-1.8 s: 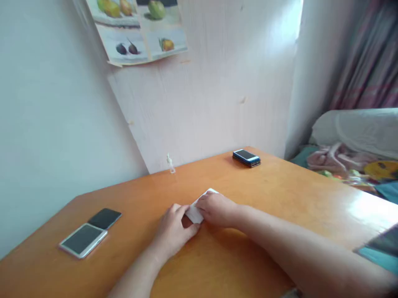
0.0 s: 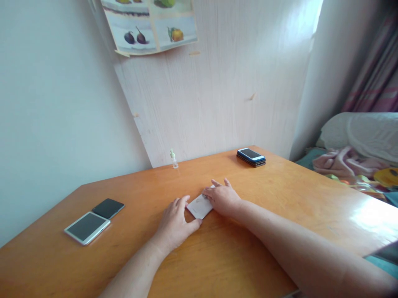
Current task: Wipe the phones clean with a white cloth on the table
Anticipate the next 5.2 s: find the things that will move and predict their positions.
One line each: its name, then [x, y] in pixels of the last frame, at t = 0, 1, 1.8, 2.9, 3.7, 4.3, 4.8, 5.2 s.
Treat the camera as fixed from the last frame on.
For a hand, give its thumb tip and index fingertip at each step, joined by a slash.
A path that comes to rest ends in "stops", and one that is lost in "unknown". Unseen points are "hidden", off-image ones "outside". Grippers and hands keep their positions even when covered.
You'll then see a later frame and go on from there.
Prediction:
left hand: [197, 219]/[190, 198] [199, 221]/[195, 205] [197, 221]/[196, 210] [199, 221]/[195, 206] [198, 220]/[195, 206] [197, 221]/[188, 195] stops
right hand: [209, 199]/[202, 198] [222, 193]/[220, 191] [204, 216]/[202, 217] [204, 201]/[206, 203] [198, 211]/[191, 210] [193, 216]/[185, 215] [195, 215]/[186, 210] [196, 215]/[187, 208]

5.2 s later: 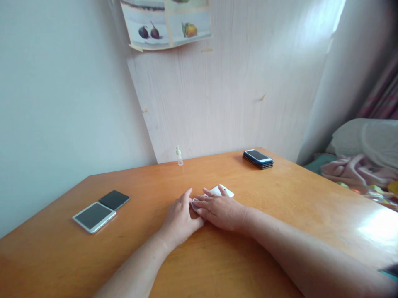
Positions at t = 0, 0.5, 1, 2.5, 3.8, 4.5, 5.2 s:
white smartphone with stained back: [214, 197] [209, 201] [209, 204] [214, 198] [210, 201] [206, 194] [205, 193]
small white cloth: [195, 202] [200, 196] [205, 193] hidden hidden hidden hidden
left hand: [201, 217]/[193, 191] [202, 217]/[192, 191] [203, 218]/[194, 193] [203, 217]/[197, 197] [206, 219]/[202, 204] [201, 201]/[199, 209] [197, 200]/[195, 211]
right hand: [201, 213]/[192, 205] [204, 207]/[196, 200] [211, 199]/[211, 202] [204, 206]/[206, 207] [225, 192]/[224, 194] [214, 189]/[211, 191] [206, 191]/[202, 193]

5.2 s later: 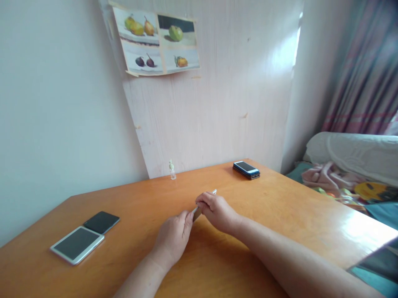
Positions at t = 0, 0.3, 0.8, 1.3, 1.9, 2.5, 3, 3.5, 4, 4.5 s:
white smartphone with stained back: [200, 208] [199, 209] [191, 206] [190, 200] [250, 185] [268, 185] stops
left hand: [192, 215]/[191, 227] [185, 210]/[185, 221] [181, 209]/[184, 215] [186, 212]/[189, 215] [195, 215]/[197, 216] [198, 217]/[198, 218] [200, 218]/[199, 219] [200, 218]/[199, 219] [188, 214]/[191, 217] [161, 210]/[156, 206]
right hand: [200, 205]/[197, 208] [217, 190]/[213, 188] [198, 214]/[205, 222] [200, 206]/[202, 209] [265, 187]/[266, 190] [282, 190]/[285, 190] [282, 193]/[280, 189] [282, 190]/[282, 182] [228, 189]/[225, 188] [216, 201]/[215, 200]

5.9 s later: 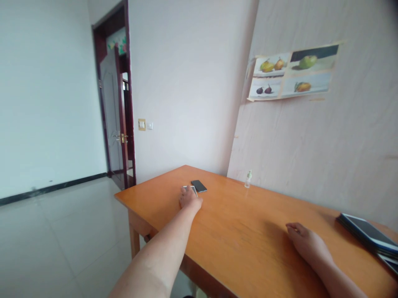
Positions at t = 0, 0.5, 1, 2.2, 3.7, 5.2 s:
white smartphone: [189, 192] [216, 202] [262, 226] [273, 235] [271, 235] [278, 236]
left hand: [199, 200]/[190, 188] [225, 210]/[211, 192] [270, 242]/[267, 211] [270, 246]/[257, 227] [265, 241]/[257, 226] [265, 242]/[259, 226]
right hand: [288, 229]/[286, 227] [287, 227]/[282, 226] [299, 220]/[294, 220] [298, 233]/[288, 227] [272, 230]/[268, 222] [301, 226]/[296, 226]

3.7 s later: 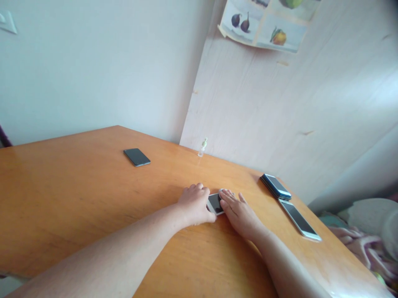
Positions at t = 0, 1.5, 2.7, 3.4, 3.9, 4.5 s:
white smartphone: [218, 203] [224, 202] [223, 202] [224, 201] [221, 205] [228, 210]
small white cloth: hidden [240, 199] [239, 202] [213, 209] [215, 207] hidden
left hand: [214, 216]/[208, 201] [215, 217]/[210, 200] [215, 217]/[210, 200] [213, 214]/[211, 197] [215, 217]/[214, 194] [218, 223]/[217, 193]
right hand: [222, 203]/[218, 193] [247, 195]/[242, 193] [240, 201]/[238, 203] [218, 210]/[213, 210] [220, 205]/[216, 206] [236, 195]/[235, 199]

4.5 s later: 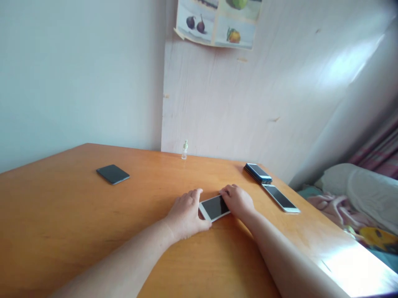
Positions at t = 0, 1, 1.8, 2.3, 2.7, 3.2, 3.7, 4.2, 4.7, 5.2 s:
white smartphone: [216, 207] [217, 206] [219, 203] [220, 197] [219, 194] [214, 195] [215, 195] [215, 194] [216, 194] [209, 192]
small white cloth: hidden hidden [208, 204] [208, 203] [211, 197] [227, 184] [231, 182] [228, 183] [228, 182] [220, 190]
left hand: [208, 222]/[203, 193] [207, 221]/[203, 194] [209, 220]/[207, 206] [211, 207]/[203, 212] [206, 205]/[200, 209] [206, 202]/[200, 208] [207, 202]/[200, 209] [206, 202]/[200, 208] [207, 201]/[201, 207] [202, 195]/[200, 189]
right hand: [222, 191]/[222, 194] [230, 191]/[228, 194] [214, 210]/[212, 208] [212, 204]/[208, 202] [211, 200]/[209, 199] [226, 184]/[224, 186] [230, 183]/[227, 183] [228, 183]/[225, 185] [233, 180]/[228, 186] [225, 191]/[223, 193]

